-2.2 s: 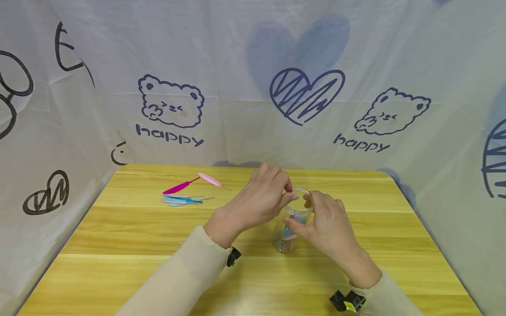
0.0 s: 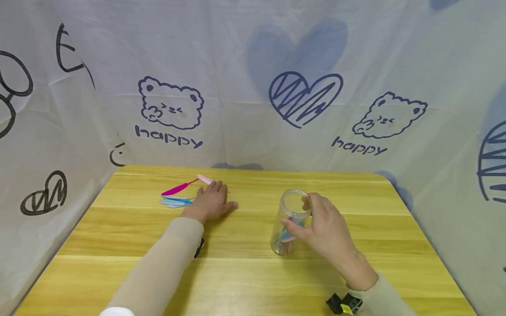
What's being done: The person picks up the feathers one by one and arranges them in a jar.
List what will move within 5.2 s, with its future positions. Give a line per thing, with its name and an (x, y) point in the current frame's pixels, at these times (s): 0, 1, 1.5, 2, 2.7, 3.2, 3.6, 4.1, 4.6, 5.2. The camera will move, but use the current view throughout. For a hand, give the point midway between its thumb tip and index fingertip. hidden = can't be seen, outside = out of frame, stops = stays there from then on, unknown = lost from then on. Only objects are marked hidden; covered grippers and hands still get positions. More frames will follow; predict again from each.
light pink feather: (206, 181) (228, 196) (229, 213) (222, 214) (230, 222) (234, 229) (235, 227) (245, 216) (252, 203) (261, 188)
left hand: (231, 192) (239, 216) (227, 232) (220, 217) (221, 223) (222, 222) (225, 224) (232, 214) (243, 203) (254, 190)

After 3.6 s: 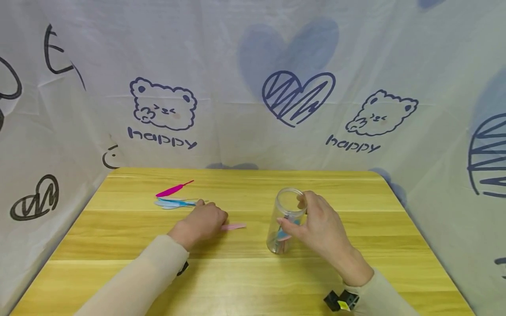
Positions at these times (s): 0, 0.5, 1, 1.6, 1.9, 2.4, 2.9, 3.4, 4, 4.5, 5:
light pink feather: (231, 227) (240, 217) (247, 203) (255, 187) (270, 177) (297, 170) (301, 179) (297, 186) (294, 188) (282, 233) (282, 233)
left hand: (221, 224) (228, 214) (238, 203) (248, 189) (261, 182) (285, 179) (287, 185) (283, 190) stops

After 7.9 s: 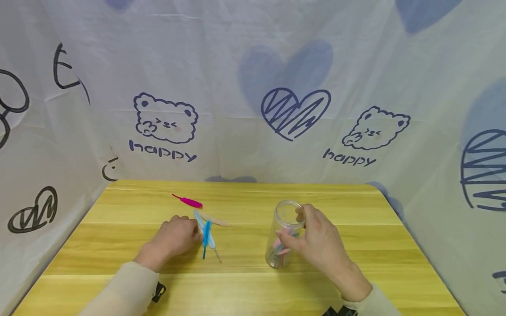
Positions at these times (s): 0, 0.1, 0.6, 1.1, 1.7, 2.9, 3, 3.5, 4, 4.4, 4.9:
bright blue feather: (206, 236) (207, 235) (209, 235) (210, 234) (209, 236) (221, 199) (223, 198) (239, 188) (264, 178) (284, 179) (299, 191)
pale blue feather: (200, 220) (200, 221) (213, 221) (221, 221) stops
beige feather: (217, 221) (217, 221) (231, 236) stops
left hand: (201, 232) (204, 234) (200, 233) (201, 233) (200, 234) (212, 204) (214, 203) (229, 195) (253, 187) (271, 187) (283, 195)

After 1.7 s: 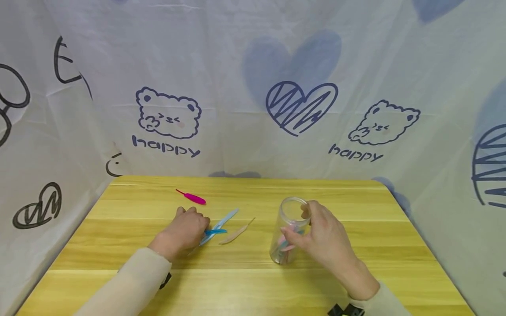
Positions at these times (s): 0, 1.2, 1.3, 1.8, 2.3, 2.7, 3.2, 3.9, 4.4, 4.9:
bright blue feather: (213, 232) (225, 196) (227, 194) (243, 185) (269, 175) (290, 177) (305, 189) (294, 198) (281, 239) (281, 239)
left hand: (204, 230) (217, 200) (218, 199) (233, 191) (258, 184) (277, 185) (289, 193) (282, 203) stops

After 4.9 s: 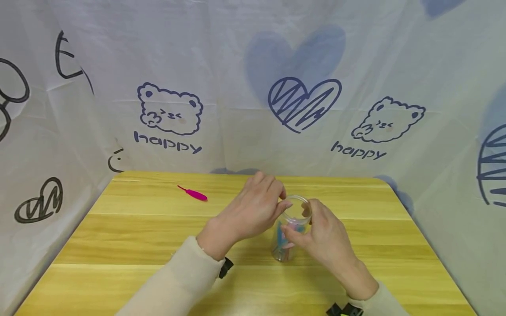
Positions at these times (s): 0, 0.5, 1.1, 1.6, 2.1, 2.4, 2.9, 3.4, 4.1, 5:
pale blue feather: (213, 231) (213, 231) (213, 231) (215, 229) (214, 233) (214, 233) (203, 218) (205, 216) (207, 217) (209, 206)
pale blue feather: (230, 215) (230, 215) (230, 215) (230, 215) (237, 220) (240, 227) (227, 216) stops
left hand: (282, 199) (252, 191) (217, 214) (207, 231) (203, 228) (199, 231) (188, 225) (192, 214) (194, 215) (199, 207)

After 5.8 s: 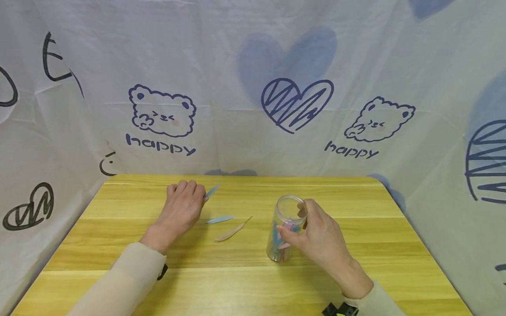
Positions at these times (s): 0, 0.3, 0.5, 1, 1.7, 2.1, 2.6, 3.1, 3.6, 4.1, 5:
pale blue feather: (210, 193) (216, 188) (222, 187) (241, 182) (286, 179) (311, 186) (301, 186) (296, 194) (281, 238) stops
left hand: (205, 196) (210, 192) (216, 191) (231, 188) (272, 183) (294, 189) (288, 194) (283, 201) (283, 202) (282, 201) (232, 199)

